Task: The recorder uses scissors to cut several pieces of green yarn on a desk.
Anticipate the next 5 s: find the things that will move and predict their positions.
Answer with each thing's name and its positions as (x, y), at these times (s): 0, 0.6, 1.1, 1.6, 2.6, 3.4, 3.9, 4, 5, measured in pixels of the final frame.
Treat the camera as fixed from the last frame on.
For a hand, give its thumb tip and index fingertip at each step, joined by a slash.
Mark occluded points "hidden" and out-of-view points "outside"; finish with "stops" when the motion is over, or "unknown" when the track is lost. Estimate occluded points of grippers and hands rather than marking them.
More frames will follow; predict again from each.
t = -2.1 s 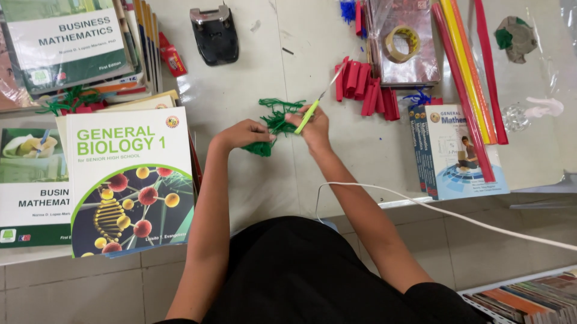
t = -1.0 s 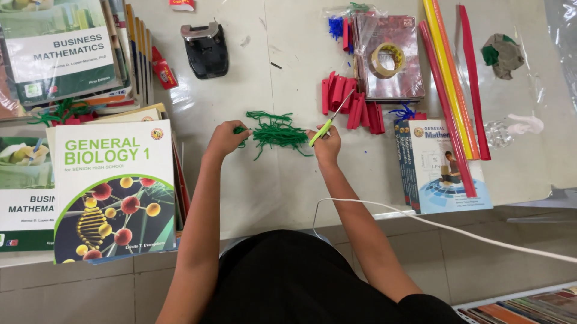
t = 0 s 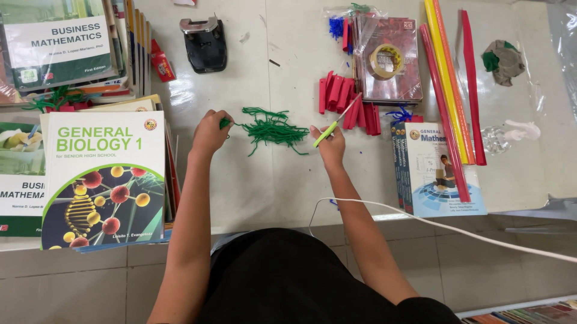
scissors with lime-green handles: (335, 123) (261, 152) (281, 135) (285, 116) (340, 104) (274, 161) (281, 141) (289, 130) (309, 114)
small ball of green yarn: (224, 124) (229, 122) (227, 124) (246, 134) (217, 127) (221, 128) (221, 131) (224, 132) (234, 134)
left hand: (230, 125)/(230, 123) (236, 122)/(235, 119) (237, 123)/(235, 121) (256, 136)/(256, 133) (230, 116)/(229, 121) (229, 120)/(228, 124) (228, 120)/(229, 123) (235, 121)/(236, 125) (244, 133)/(243, 133)
right hand: (311, 129)/(321, 130) (258, 146)/(254, 175) (273, 135)/(268, 155) (267, 134)/(276, 122) (327, 116)/(338, 106) (271, 158)/(268, 185) (269, 150)/(269, 165) (261, 150)/(268, 142) (302, 131)/(312, 117)

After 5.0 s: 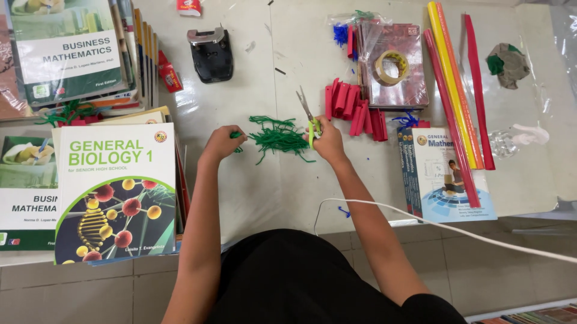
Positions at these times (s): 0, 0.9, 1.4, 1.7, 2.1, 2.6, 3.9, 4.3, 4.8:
scissors with lime-green handles: (310, 119) (270, 154) (293, 125) (318, 110) (344, 118) (315, 138) (293, 117) (304, 112) (315, 97)
small ball of green yarn: (236, 139) (236, 135) (246, 140) (245, 144) (235, 136) (243, 133) (252, 139) (256, 123) (274, 137)
left hand: (246, 138)/(245, 137) (245, 135)/(244, 134) (258, 138)/(258, 138) (255, 146)/(255, 144) (249, 135)/(246, 137) (251, 131)/(250, 130) (263, 135)/(260, 138) (248, 114)/(248, 116) (264, 116)/(261, 98)
right hand: (303, 135)/(313, 122) (259, 159)/(264, 177) (270, 138)/(282, 131) (293, 123)/(307, 116) (321, 129)/(335, 125) (303, 144)/(305, 146) (272, 132)/(282, 126) (279, 126)/(290, 119) (282, 117)/(290, 105)

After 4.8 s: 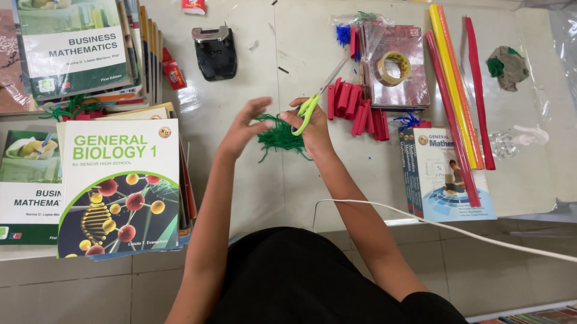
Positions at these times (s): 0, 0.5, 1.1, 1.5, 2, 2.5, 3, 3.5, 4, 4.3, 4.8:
scissors with lime-green handles: (316, 97) (361, 86) (372, 91) (372, 96) (348, 113) (307, 148) (277, 150) (290, 131) (309, 107) (317, 116) (285, 162)
small ball of green yarn: (276, 136) (276, 136) (280, 186) (259, 173) (233, 150) stops
left hand: (266, 116)/(263, 97) (281, 151)/(285, 150) (291, 187)/(290, 182) (259, 148)/(259, 150) (240, 122)/(241, 125) (241, 127)/(242, 127) (239, 123)/(242, 125) (247, 126)/(251, 128) (257, 133)/(257, 137) (251, 132)/(247, 133) (251, 130)/(249, 131)
right hand: (284, 116)/(292, 105) (329, 90)/(335, 84) (343, 92)/(348, 87) (342, 97)/(347, 95) (326, 128)/(334, 120) (299, 147)/(293, 164) (266, 153)/(271, 172) (266, 145)/(279, 132) (299, 122)/(310, 110) (315, 125)/(323, 113) (280, 159)/(276, 180)

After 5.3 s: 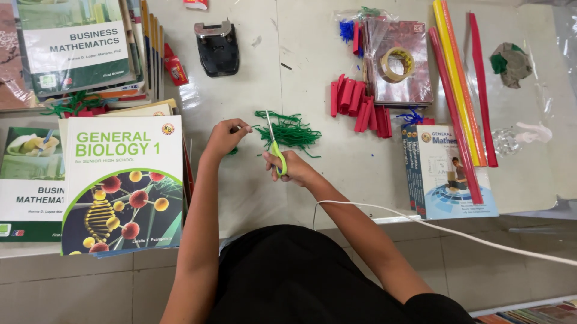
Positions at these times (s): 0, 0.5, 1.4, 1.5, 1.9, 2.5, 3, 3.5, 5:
scissors with lime-green handles: (274, 146) (284, 124) (309, 143) (282, 165) (272, 153) (300, 116) (371, 111) (356, 125) (284, 118)
small ball of green yarn: (232, 149) (232, 149) (232, 149) (232, 149) (232, 149) (232, 149) (239, 130) (231, 120) (249, 124)
left hand: (249, 129)/(248, 130) (259, 137)/(258, 140) (251, 134)/(252, 138) (251, 133)/(252, 136) (251, 132)/(252, 135) (264, 136)/(265, 141) (254, 136)/(246, 137) (242, 117)/(236, 122) (259, 120)/(256, 127)
right hand: (264, 152)/(269, 168) (269, 133)/(281, 125) (300, 149)/(293, 149) (279, 162)/(272, 184) (262, 154)/(265, 176) (276, 126)/(287, 119) (340, 111)/(354, 111) (330, 130)/(342, 129) (263, 136)/(272, 121)

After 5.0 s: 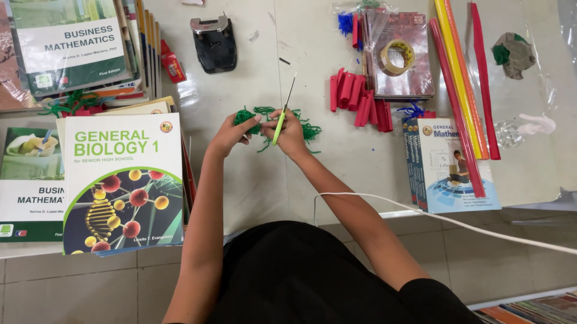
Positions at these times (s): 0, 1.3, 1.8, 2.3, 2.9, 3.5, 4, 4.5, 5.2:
scissors with lime-green handles: (283, 113) (361, 93) (324, 110) (279, 158) (291, 122) (323, 93) (333, 109) (278, 153) (285, 116)
small ball of green yarn: (246, 121) (222, 127) (218, 130) (215, 128) (221, 129) (235, 135) (239, 132) (235, 128) (246, 133)
left hand: (258, 117)/(255, 123) (237, 121)/(236, 115) (231, 121)/(229, 125) (222, 118)/(223, 120) (230, 117)/(232, 118) (249, 130)/(246, 136) (249, 128)/(246, 131) (244, 123)/(242, 126) (258, 128)/(257, 134)
right hand: (262, 132)/(271, 117) (338, 102)/(352, 95) (315, 122)/(327, 110) (273, 156)/(272, 183) (268, 140)/(273, 129) (304, 105)/(316, 96) (311, 119)/(324, 110) (268, 155)/(270, 177) (268, 135)/(275, 121)

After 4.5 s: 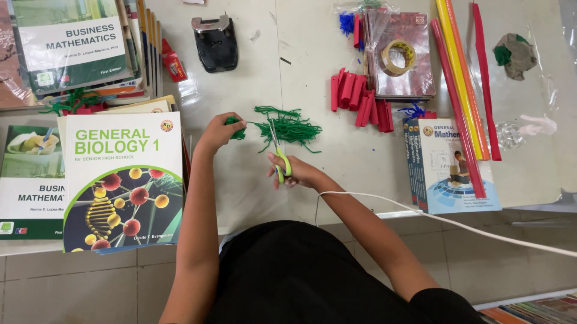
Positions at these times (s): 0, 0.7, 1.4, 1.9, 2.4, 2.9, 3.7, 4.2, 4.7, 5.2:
scissors with lime-green handles: (279, 153) (285, 116) (335, 106) (335, 109) (274, 155) (292, 125) (337, 94) (333, 108) (298, 148) (274, 147)
small ball of green yarn: (235, 128) (247, 132) (224, 121) (219, 123) (218, 120) (223, 120) (234, 122) (223, 121) (230, 121) (225, 123)
left hand: (245, 123)/(243, 126) (259, 128)/(257, 133) (236, 112)/(227, 111) (230, 119)/(218, 117) (229, 115)/(216, 114) (232, 114)/(220, 112) (249, 125)/(245, 123) (233, 119)/(230, 121) (237, 120)/(234, 122) (233, 123)/(229, 123)
right hand: (269, 154)/(270, 177) (268, 134)/(275, 120) (321, 121)/(331, 109) (316, 120)/(327, 112) (267, 152)/(268, 179) (266, 143)/(269, 143) (313, 111)/(321, 101) (320, 126)/(328, 117) (292, 153)/(285, 169) (263, 156)/(271, 171)

